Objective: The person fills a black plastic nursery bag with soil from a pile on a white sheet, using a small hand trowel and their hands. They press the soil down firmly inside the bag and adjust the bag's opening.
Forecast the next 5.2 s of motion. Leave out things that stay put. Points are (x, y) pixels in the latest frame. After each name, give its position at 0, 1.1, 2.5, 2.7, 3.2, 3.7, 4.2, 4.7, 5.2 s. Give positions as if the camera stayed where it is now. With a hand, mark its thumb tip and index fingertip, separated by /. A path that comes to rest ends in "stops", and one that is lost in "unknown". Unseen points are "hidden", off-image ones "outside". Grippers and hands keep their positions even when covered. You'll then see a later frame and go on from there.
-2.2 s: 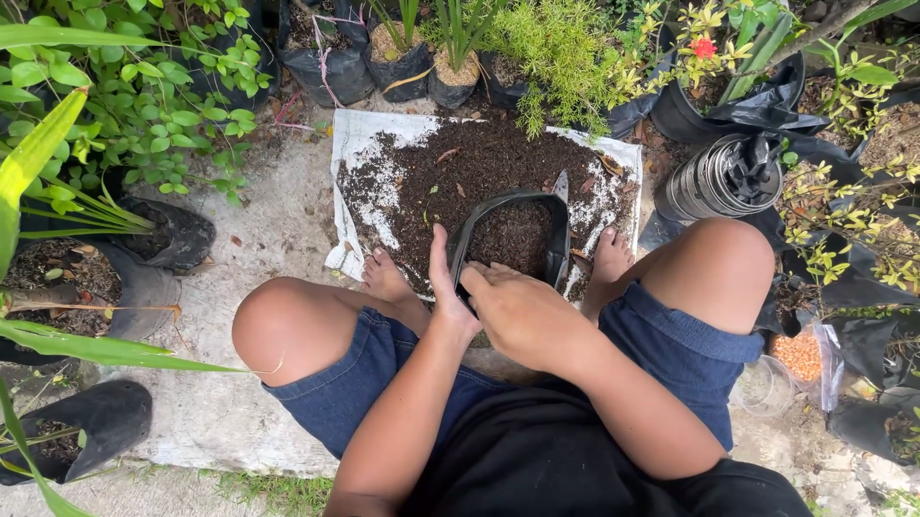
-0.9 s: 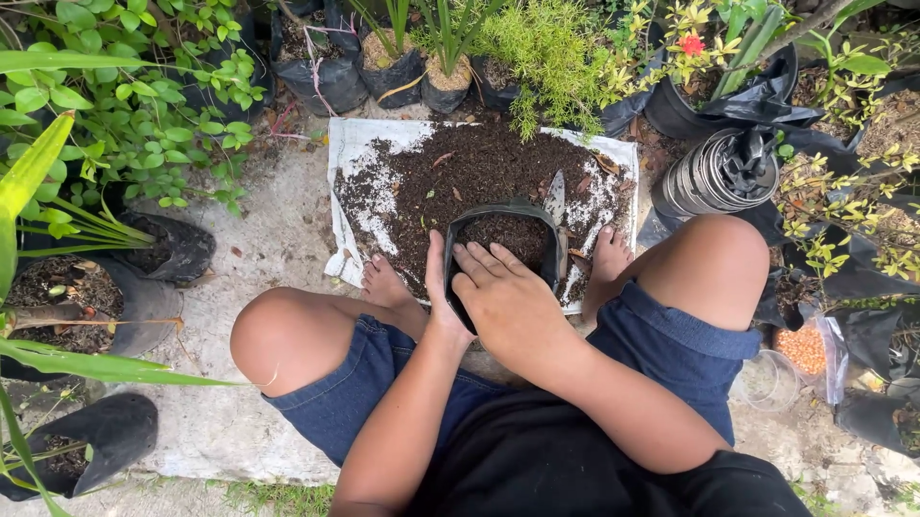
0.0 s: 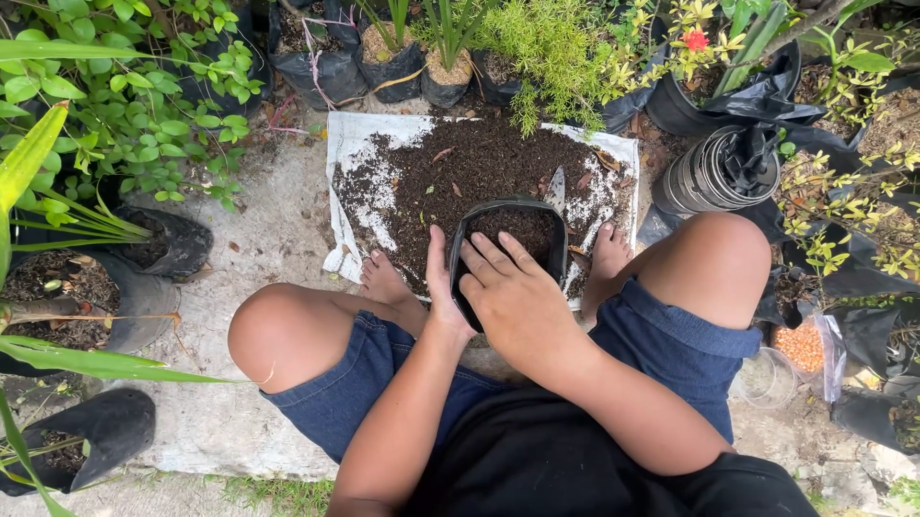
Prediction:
left hand: (427, 222)/(471, 244) (421, 217)/(464, 249) (421, 223)/(471, 239) (416, 221)/(479, 230) (420, 219)/(472, 239) (424, 228)/(488, 229) stops
right hand: (483, 297)/(469, 281) (489, 304)/(473, 289) (487, 299)/(474, 285) (496, 304)/(484, 291) (490, 297)/(480, 287) (516, 299)/(497, 290) (517, 291)/(503, 280) (513, 285)/(492, 275) (517, 297)/(492, 287)

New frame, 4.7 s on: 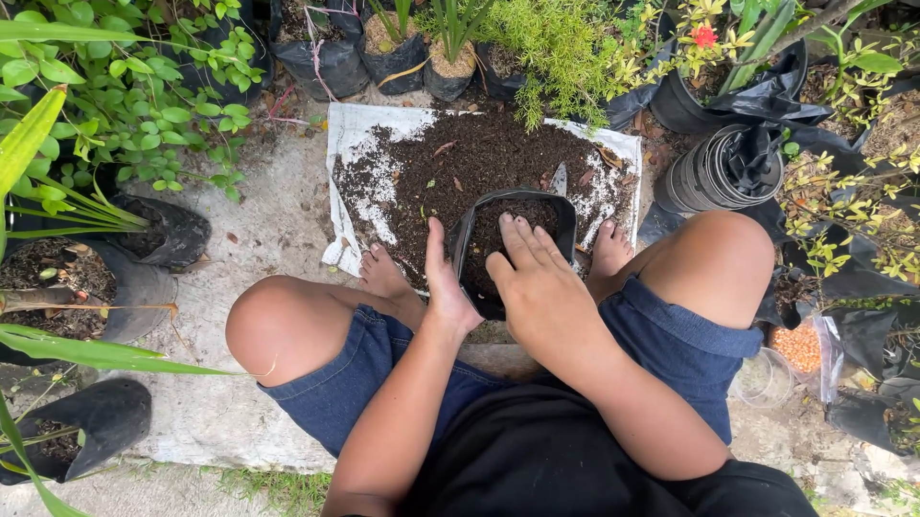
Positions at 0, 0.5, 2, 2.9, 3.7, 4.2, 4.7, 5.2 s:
black plastic nursery bag: (513, 250) (514, 249) (502, 241) (506, 237) (503, 237) (498, 237) (481, 240) (474, 250)
left hand: (423, 215)/(487, 227) (429, 215)/(491, 225) (418, 227)/(480, 218) (430, 225)/(457, 253) (416, 221)/(474, 209) (416, 203)/(479, 205) (403, 199)/(450, 204) (395, 198)/(418, 214)
right hand: (517, 280)/(496, 270) (522, 292)/(495, 282) (526, 264)/(505, 254) (485, 280)/(461, 260) (520, 266)/(502, 239) (517, 280)/(498, 258) (506, 290)/(483, 257) (506, 227)/(519, 200)

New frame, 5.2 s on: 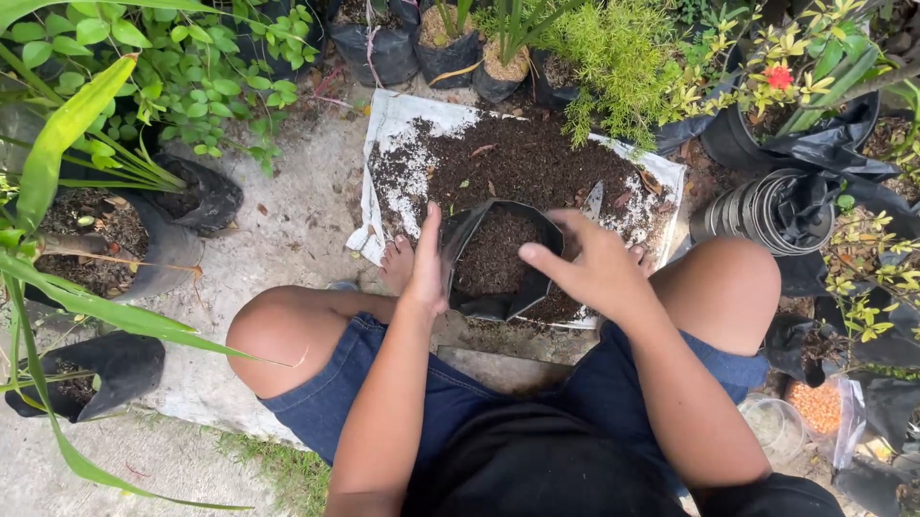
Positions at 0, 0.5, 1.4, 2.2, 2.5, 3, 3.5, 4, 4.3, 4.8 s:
black plastic nursery bag: (499, 260) (510, 246) (519, 237) (513, 240) (514, 244) (513, 246) (517, 242) (496, 260) (496, 245) (511, 250)
left hand: (427, 199)/(445, 215) (486, 235)/(479, 238) (470, 239)/(487, 246) (463, 241)/(476, 226) (467, 250)/(479, 220) (484, 257)/(481, 231) (471, 244)/(499, 237) (468, 238)/(482, 234) (466, 238)/(458, 222) (465, 240)/(467, 227)
right hand: (536, 242)/(551, 215) (537, 236)/(549, 235) (573, 215)/(579, 208) (569, 229)/(553, 222) (551, 242)/(547, 216) (548, 246)/(537, 229) (567, 254)/(562, 245) (523, 245)/(533, 246) (519, 237)/(537, 247) (563, 233)/(560, 236)

